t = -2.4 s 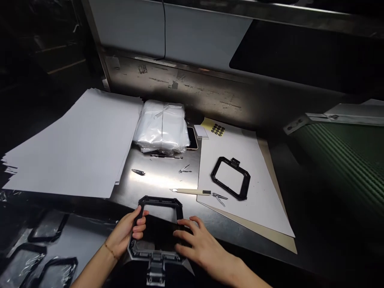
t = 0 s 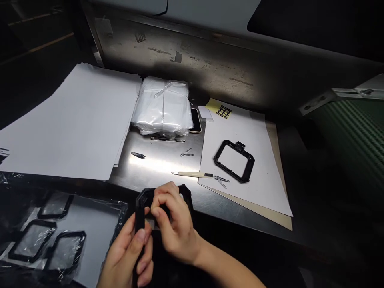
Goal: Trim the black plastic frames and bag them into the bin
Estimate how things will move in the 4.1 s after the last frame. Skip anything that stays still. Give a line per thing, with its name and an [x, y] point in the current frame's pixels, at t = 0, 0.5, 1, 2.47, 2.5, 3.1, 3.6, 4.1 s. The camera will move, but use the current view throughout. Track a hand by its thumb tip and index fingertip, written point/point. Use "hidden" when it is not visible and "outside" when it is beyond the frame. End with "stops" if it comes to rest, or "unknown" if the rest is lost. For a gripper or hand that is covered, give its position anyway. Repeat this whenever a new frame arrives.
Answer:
black plastic frame: [163, 230] [162, 243] [159, 251] [162, 256] [162, 256] [164, 250] [162, 249] [159, 250]
cream utility knife: [193, 174] [193, 174] [191, 175] [195, 182] [195, 181] [190, 186] stops
left hand: [148, 225]/[148, 217] [134, 232]/[143, 220] [133, 227]/[142, 218] [133, 241]/[140, 232] [133, 241]/[141, 232] [138, 242]/[146, 230] [148, 237]/[151, 233] [131, 229]/[138, 221]
right hand: [159, 207]/[156, 216] [197, 189]/[192, 186] [194, 175]/[191, 174] [203, 191]/[194, 180] [202, 187]/[194, 178] [162, 222]/[156, 217] [152, 219]/[157, 225] [192, 231]/[176, 228]

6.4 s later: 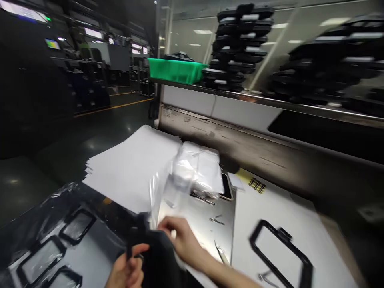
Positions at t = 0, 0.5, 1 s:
clear plastic bag: [167, 190] [152, 227] [134, 273]

